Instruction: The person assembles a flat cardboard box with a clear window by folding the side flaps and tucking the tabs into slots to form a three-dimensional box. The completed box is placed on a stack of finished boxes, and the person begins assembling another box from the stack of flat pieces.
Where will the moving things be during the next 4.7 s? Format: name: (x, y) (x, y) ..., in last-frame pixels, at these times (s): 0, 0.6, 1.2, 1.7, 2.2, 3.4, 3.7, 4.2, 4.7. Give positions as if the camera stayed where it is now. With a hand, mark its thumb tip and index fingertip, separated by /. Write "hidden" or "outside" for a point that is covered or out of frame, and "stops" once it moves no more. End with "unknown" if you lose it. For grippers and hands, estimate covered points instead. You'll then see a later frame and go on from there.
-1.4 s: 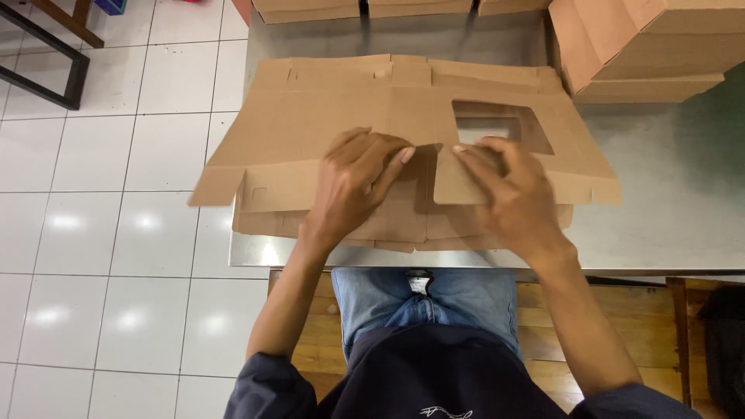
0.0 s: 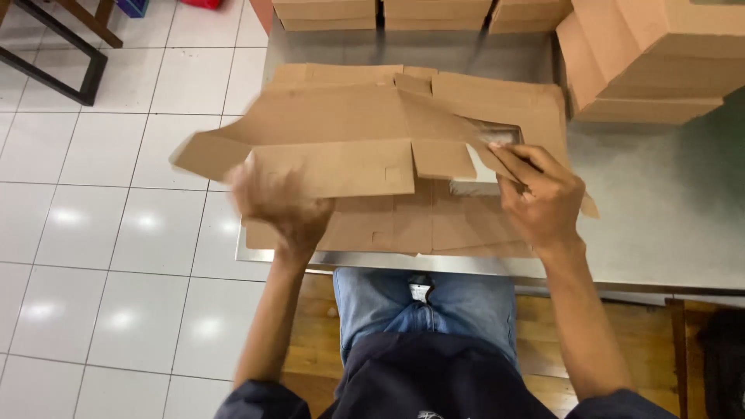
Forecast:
flat cardboard box blank with clear window: (384, 140) (437, 120) (416, 92) (394, 112) (403, 145) (406, 144) (391, 160) (381, 159) (383, 159)
left hand: (305, 159)/(284, 147) (330, 174)/(305, 147) (234, 169)/(227, 162) (232, 82)/(214, 101) (412, 192)/(401, 142) (413, 239)/(415, 191) (426, 236)/(417, 183) (440, 221)/(424, 170) (440, 220)/(424, 169)
right hand: (509, 157)/(496, 149) (516, 161)/(507, 150) (590, 79)/(616, 75) (454, 45)/(475, 39) (464, 168)/(476, 137) (450, 229)/(463, 180) (448, 227)/(450, 191) (479, 210)/(475, 181) (494, 191)/(511, 156)

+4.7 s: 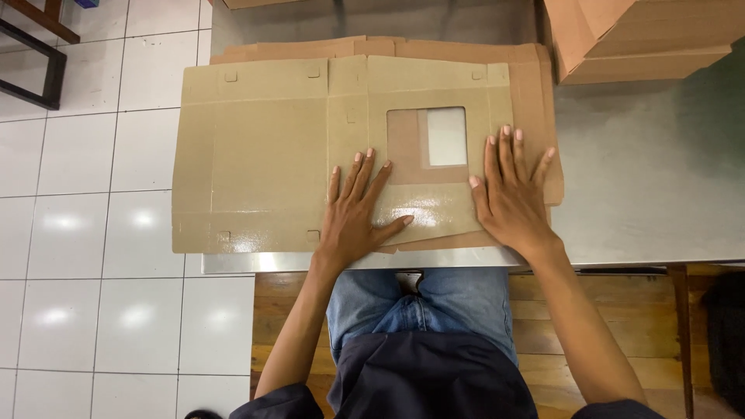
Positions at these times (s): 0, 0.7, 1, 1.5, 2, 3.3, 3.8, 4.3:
flat cardboard box blank with clear window: (345, 155) (339, 154) (333, 153) (341, 149) (336, 155) (331, 163) (333, 165) (327, 162)
left hand: (413, 218)/(392, 163) (496, 276)/(519, 235) (626, 389)/(649, 330) (522, 251)/(533, 155) (471, 197)/(457, 117) (469, 210)/(465, 132) (471, 173)/(466, 116) (467, 206)/(460, 122)
right hand: (471, 180)/(489, 138) (475, 178)/(482, 144) (465, 173)/(474, 142) (473, 173)/(489, 138) (488, 157)/(494, 133) (477, 125)/(488, 116) (466, 188)/(461, 161) (473, 144)/(475, 134)

